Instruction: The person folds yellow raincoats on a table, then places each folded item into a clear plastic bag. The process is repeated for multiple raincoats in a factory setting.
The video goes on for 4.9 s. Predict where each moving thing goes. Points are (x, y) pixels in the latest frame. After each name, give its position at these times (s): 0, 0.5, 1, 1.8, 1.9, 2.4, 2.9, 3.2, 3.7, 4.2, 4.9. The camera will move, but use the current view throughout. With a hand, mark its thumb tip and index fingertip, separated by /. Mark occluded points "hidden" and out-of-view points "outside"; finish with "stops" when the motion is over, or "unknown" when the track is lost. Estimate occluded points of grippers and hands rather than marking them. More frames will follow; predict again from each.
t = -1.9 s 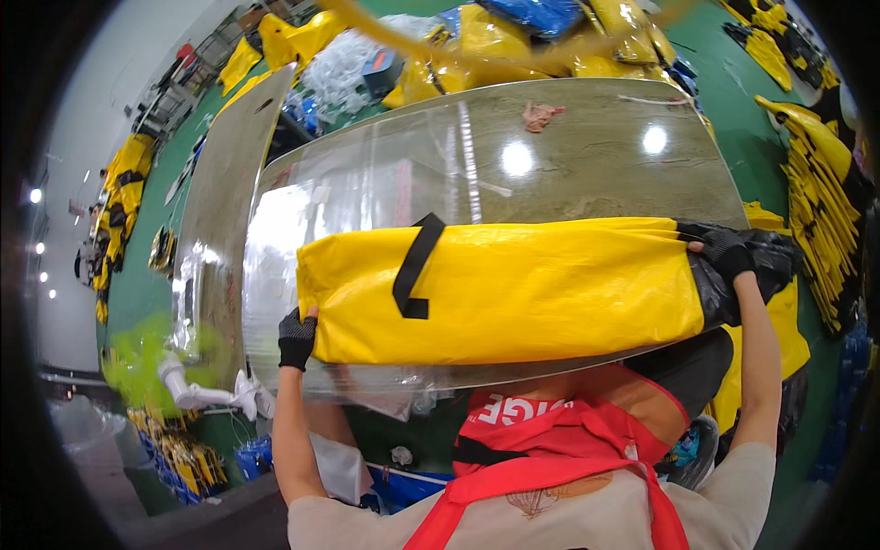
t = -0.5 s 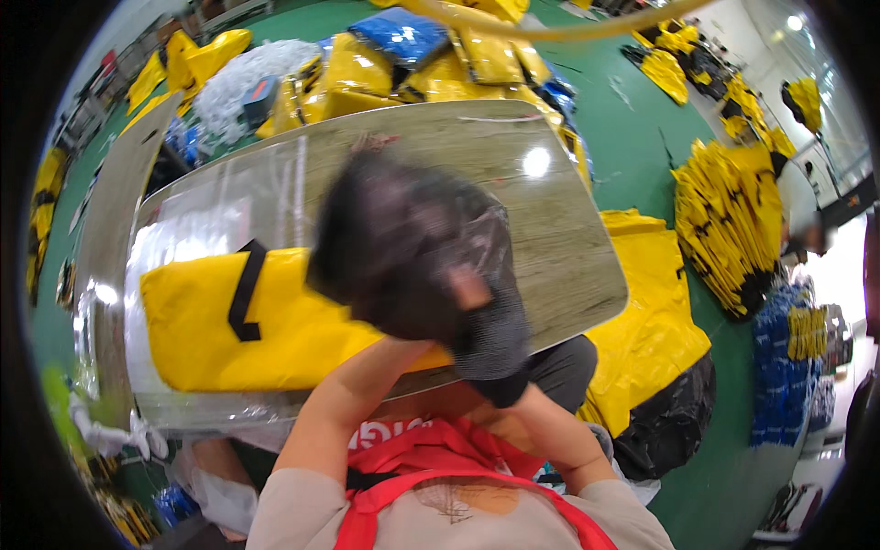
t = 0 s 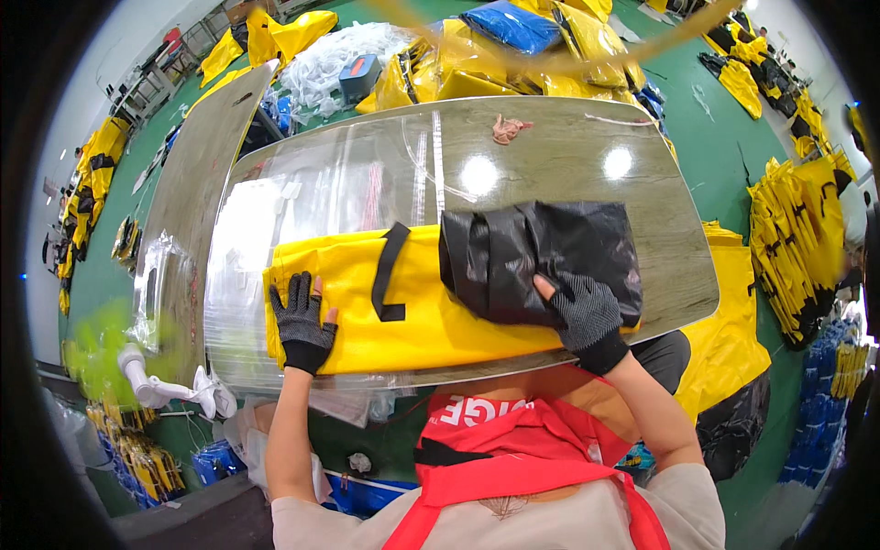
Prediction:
yellow and black raincoat: (447, 291) (450, 291) (489, 278) (567, 277) (566, 283) (553, 352) (596, 254) (595, 257) (605, 257) (601, 359) (518, 381)
clear plastic bag: hidden hidden hidden hidden hidden hidden hidden hidden (407, 194) (481, 245) (478, 224)
left hand: (339, 312)/(329, 279) (272, 281)/(279, 277) (390, 219)/(417, 204) (612, 280)/(619, 255) (634, 266)/(649, 246) (611, 279)/(619, 260) (558, 257)/(539, 229) (508, 134)/(504, 132) (435, 224)/(436, 206) (500, 288)/(505, 265) (507, 337)/(510, 287)
right hand: (559, 315)/(541, 284) (445, 299)/(460, 254) (440, 300)/(440, 269) (637, 295)/(661, 269) (638, 297)/(651, 272) (635, 365)/(639, 343) (632, 305)/(624, 292) (634, 314)/(629, 302) (652, 310)/(644, 298) (662, 396)/(657, 376) (566, 246)/(565, 253)

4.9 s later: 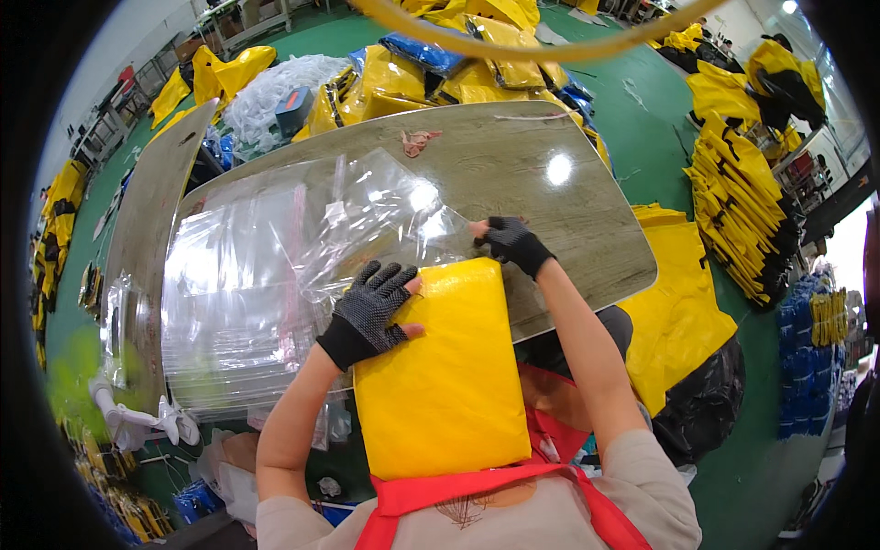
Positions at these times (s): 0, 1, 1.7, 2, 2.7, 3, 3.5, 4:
yellow and black raincoat: (440, 371) (431, 362) (412, 369) (438, 372) (449, 365) (447, 367) (474, 371) (458, 325)
clear plastic bag: (385, 227) (398, 223) (393, 246) (436, 244) (451, 271) (444, 282) (465, 311) (449, 297)
left hand: (421, 329)/(417, 280) (417, 325)/(398, 275) (335, 335)/(339, 314) (395, 394)/(394, 372) (379, 351)/(391, 333) (382, 353)/(398, 337) (411, 370)/(410, 348) (423, 413)/(411, 378)
right hand: (477, 238)/(480, 246) (491, 252)/(491, 265) (468, 354)/(457, 325) (514, 389)/(509, 372) (509, 412)/(498, 381) (500, 402)/(494, 381) (520, 392)/(508, 364) (592, 401)/(556, 352)

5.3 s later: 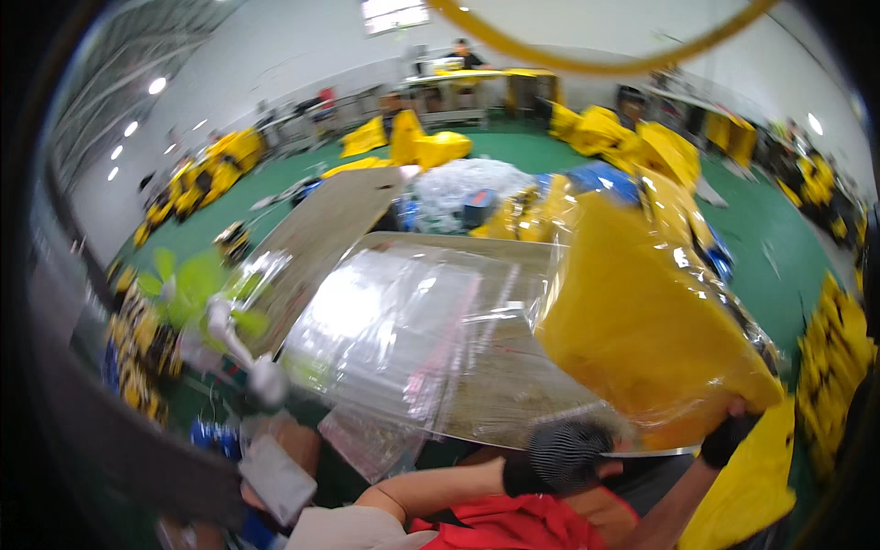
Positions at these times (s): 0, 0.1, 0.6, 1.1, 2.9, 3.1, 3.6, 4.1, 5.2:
yellow and black raincoat: (646, 323) (634, 361) (633, 352) (598, 366) (544, 470) (546, 466) (544, 477) (607, 437) (604, 419)
clear plastic bag: (643, 316) (628, 360) (633, 352) (600, 363) (545, 465) (546, 464) (545, 475) (609, 435) (615, 396)
left hand: (616, 467)/(621, 434) (617, 432)/(632, 377) (569, 347)/(561, 283) (517, 307)/(527, 306) (460, 531)/(475, 494) (471, 513)/(477, 488) (449, 534)/(438, 534) (581, 442)/(601, 392) (513, 261)/(523, 276)
right hand: (727, 399)/(736, 371) (667, 422)/(693, 376) (711, 344)/(705, 343) (689, 344)/(675, 340) (585, 526)/(583, 516) (585, 526)/(585, 514) (568, 549)/(573, 534) (624, 471)/(676, 404) (751, 324)/(732, 340)

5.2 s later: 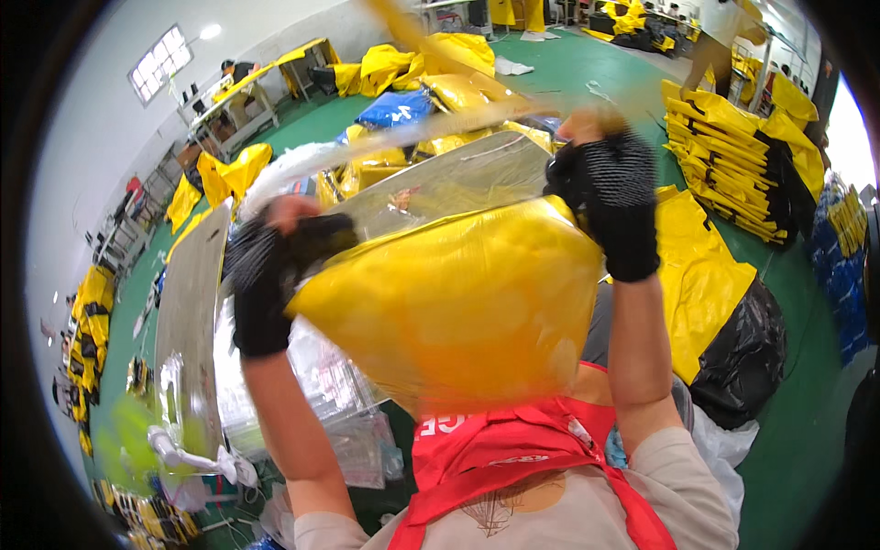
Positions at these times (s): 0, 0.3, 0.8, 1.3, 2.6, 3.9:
yellow and black raincoat: (461, 302) (481, 349) (472, 331) (474, 326) (472, 318) (499, 338)
clear plastic bag: (457, 275) (476, 336) (467, 318) (470, 315) (465, 304) (494, 317)
left hand: (286, 216)/(313, 222) (388, 261)/(402, 269) (407, 262)/(418, 263) (411, 257)/(418, 258) (373, 241)/(386, 245) (494, 301)/(472, 283)
right hand: (566, 132)/(556, 158) (502, 227)/(505, 231) (416, 241)/(413, 235) (414, 247)/(416, 245) (512, 218)/(512, 227) (534, 268)/(534, 245)

